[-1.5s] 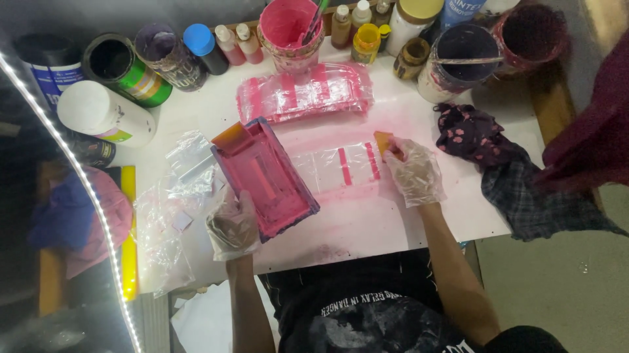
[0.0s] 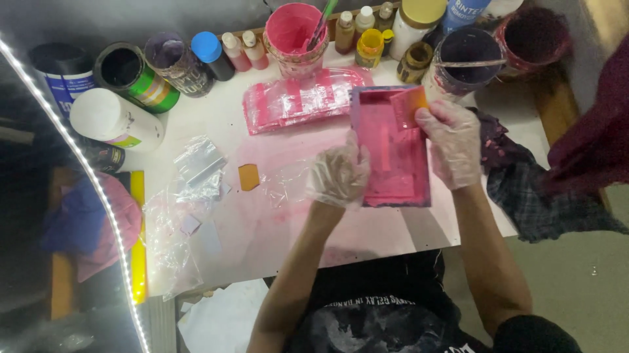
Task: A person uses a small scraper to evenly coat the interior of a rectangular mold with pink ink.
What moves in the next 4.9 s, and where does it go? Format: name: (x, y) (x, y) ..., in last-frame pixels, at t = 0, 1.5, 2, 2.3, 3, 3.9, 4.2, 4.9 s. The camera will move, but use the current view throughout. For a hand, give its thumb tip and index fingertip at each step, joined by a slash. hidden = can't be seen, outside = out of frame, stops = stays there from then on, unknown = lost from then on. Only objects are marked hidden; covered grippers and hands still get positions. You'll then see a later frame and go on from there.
pink rectangular screen frame: (391, 147) (321, 172) (324, 174) (323, 174) (322, 171) (324, 173) stops
small orange scraper: (411, 104) (324, 138) (325, 140) (323, 140) (312, 163) (329, 195) (320, 165) (317, 176)
left hand: (371, 148)/(361, 134) (309, 176)/(297, 182) (309, 176)/(292, 177) (309, 183)/(296, 181) (296, 189)/(287, 183) (303, 183)/(293, 177) (303, 186)/(293, 180) (309, 190)/(298, 184)
right hand: (415, 110)/(419, 107) (323, 144)/(326, 146) (326, 148)/(329, 145) (325, 146)/(326, 144) (312, 171)/(318, 171) (338, 198)/(335, 194) (326, 165)/(326, 162) (317, 178)/(320, 179)

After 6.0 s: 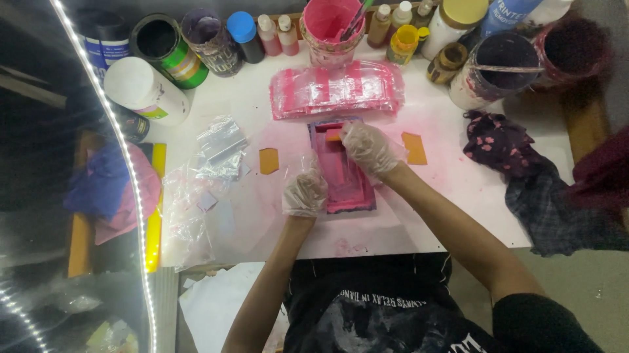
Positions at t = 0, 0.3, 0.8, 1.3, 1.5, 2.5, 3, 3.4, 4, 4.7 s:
small orange scraper: (334, 136) (337, 172) (337, 158) (330, 149) (335, 178) (330, 144) (339, 195) (335, 138) (334, 170) (332, 136)
left hand: (322, 187)/(313, 182) (318, 183)/(311, 176) (314, 179)/(311, 180) (316, 180)/(314, 182) (316, 179)/(313, 182) (316, 174)/(316, 180) (325, 179)/(321, 171) (324, 177)/(319, 169) (324, 175)/(319, 166) (323, 171)/(315, 160)
right hand: (346, 137)/(345, 132) (338, 177)/(339, 179) (337, 162)/(339, 167) (342, 149)/(341, 152) (339, 177)/(338, 190) (346, 152)/(345, 154) (350, 197)/(351, 200) (340, 144)/(343, 141) (342, 170)/(350, 180) (338, 142)/(337, 141)

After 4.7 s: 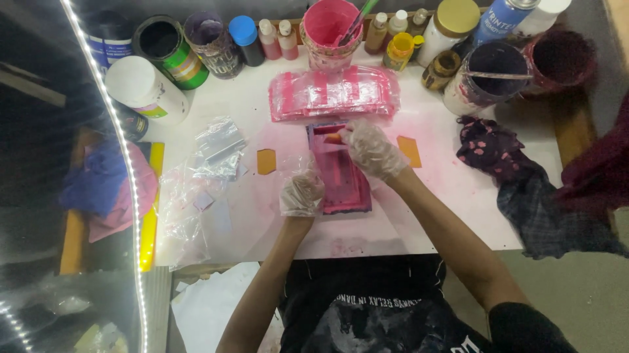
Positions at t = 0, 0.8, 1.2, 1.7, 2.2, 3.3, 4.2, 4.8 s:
pink rectangular screen frame: (339, 169) (337, 168) (336, 168) (334, 168) (291, 167) (281, 170) (291, 176) (300, 180)
small orange scraper: (333, 137) (276, 121) stops
clear plastic strip with pink stripes: (379, 154) (379, 154) (379, 154) (379, 154) (379, 154) (379, 154) (361, 160) (367, 160)
left hand: (323, 172)/(316, 161) (323, 169)/(314, 157) (325, 162)/(309, 153) (320, 158)/(308, 165) (272, 161)/(267, 160) (257, 166)/(254, 161) (270, 172)/(261, 167) (292, 174)/(284, 165)
right hand: (339, 144)/(337, 144) (418, 117)/(413, 105) (397, 130)/(388, 115) (386, 133)/(376, 121) (392, 125)/(377, 120) (399, 152)/(401, 154) (396, 147)/(397, 142) (407, 147)/(407, 147)

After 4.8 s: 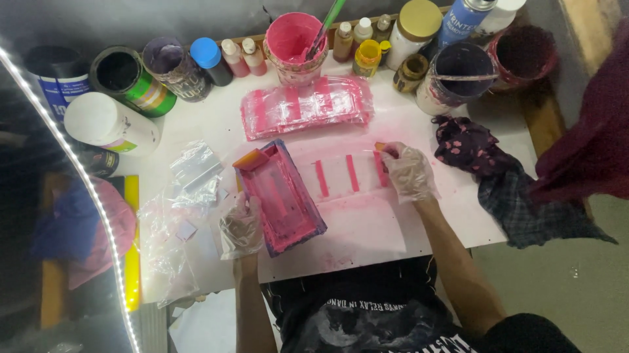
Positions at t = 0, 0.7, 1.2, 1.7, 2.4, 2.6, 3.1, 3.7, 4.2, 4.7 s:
pink rectangular screen frame: (279, 198) (350, 188) (383, 184) (372, 171) (338, 178) (299, 182) (289, 184) stops
small orange scraper: (250, 160) (250, 160) (398, 141) (391, 152) (340, 152) (296, 155) (286, 158) (287, 158) (300, 142) (270, 151)
clear plastic strip with pink stripes: (342, 176) (296, 191) stops
left hand: (270, 194)/(261, 185) (328, 179)/(318, 164) (357, 188)/(355, 182) (354, 164)/(349, 160) (321, 185)/(311, 184) (282, 183)/(274, 180) (267, 181)/(254, 175) (272, 183)/(259, 173) (277, 181)/(255, 167) (276, 197)/(265, 188)
right hand: (382, 154)/(383, 153) (411, 137)/(406, 131) (404, 152)/(411, 145) (388, 162)/(400, 165) (340, 159)/(354, 149) (304, 162)/(317, 151) (290, 163)/(298, 157) (291, 163)/(299, 154) (307, 145)/(311, 135) (280, 152)/(286, 150)

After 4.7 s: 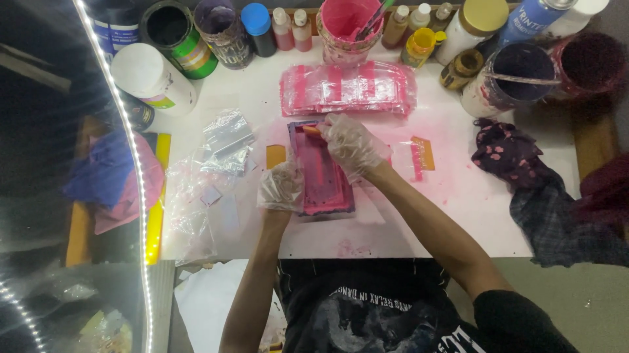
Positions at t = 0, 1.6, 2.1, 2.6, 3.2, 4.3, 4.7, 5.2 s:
small orange scraper: (312, 130) (314, 151) (327, 159) (315, 167) (316, 135) (326, 171) (318, 137) (317, 168)
right hand: (318, 134)/(323, 133) (329, 156)/(326, 149) (335, 167)/(337, 169) (324, 174)/(327, 178) (326, 145)/(328, 142) (326, 184)/(327, 180) (316, 144)/(320, 138) (325, 169)/(330, 172)

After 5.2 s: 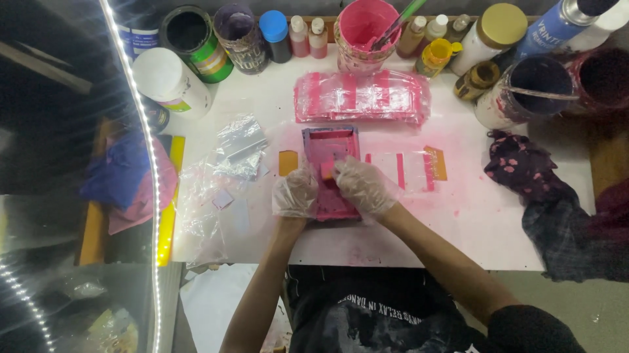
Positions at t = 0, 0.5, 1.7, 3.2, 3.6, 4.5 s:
small orange scraper: (328, 172) (338, 187) (321, 148) (332, 183) (332, 179) (333, 205)
left hand: (309, 182)/(305, 181) (312, 176)/(308, 176) (312, 173)/(308, 175) (305, 176)/(303, 187) (307, 169)/(306, 183) (313, 167)/(309, 178)
right hand: (338, 174)/(342, 176) (342, 192)/(343, 194) (332, 154)/(335, 152) (340, 188)/(344, 184) (334, 182)/(339, 183) (337, 209)/(338, 206)

